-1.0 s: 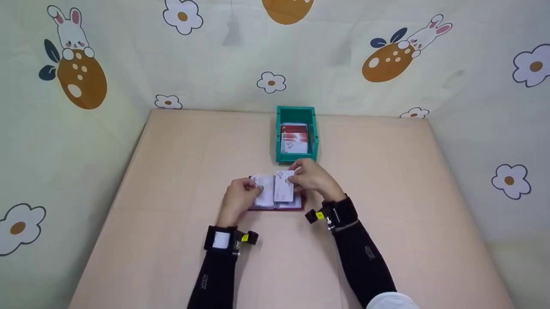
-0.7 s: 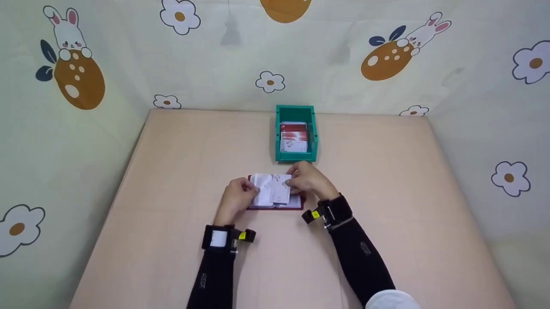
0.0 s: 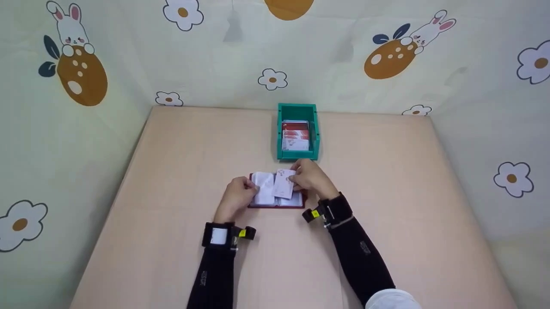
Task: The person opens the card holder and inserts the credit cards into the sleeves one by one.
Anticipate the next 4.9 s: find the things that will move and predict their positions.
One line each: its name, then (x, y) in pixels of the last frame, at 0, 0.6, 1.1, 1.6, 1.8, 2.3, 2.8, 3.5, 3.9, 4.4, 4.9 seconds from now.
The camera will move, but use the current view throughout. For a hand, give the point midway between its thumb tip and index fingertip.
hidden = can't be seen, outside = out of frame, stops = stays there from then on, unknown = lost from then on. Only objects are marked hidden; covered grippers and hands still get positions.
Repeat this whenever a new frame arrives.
white credit card: (284, 184) (287, 179) (287, 181) (277, 190) (290, 185) (307, 166) (270, 171) (273, 189) (277, 188) (282, 188) (289, 189)
left hand: (253, 192) (252, 192) (252, 192) (254, 190) (265, 186) (280, 185) (266, 171) (266, 188) (271, 187) (274, 188) (281, 193)
right hand: (288, 177) (291, 175) (290, 176) (280, 184) (291, 178) (309, 159) (275, 163) (289, 189) (289, 188) (294, 186) (300, 190)

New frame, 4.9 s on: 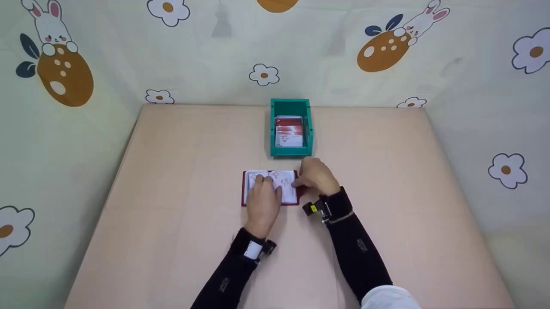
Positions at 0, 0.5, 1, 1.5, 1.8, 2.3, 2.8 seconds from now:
red card holder: (272, 188) (272, 188) (272, 188) (273, 187) (284, 185) stops
left hand: (275, 190) (276, 193) (248, 190) (254, 184) (283, 185) (274, 183) (273, 183)

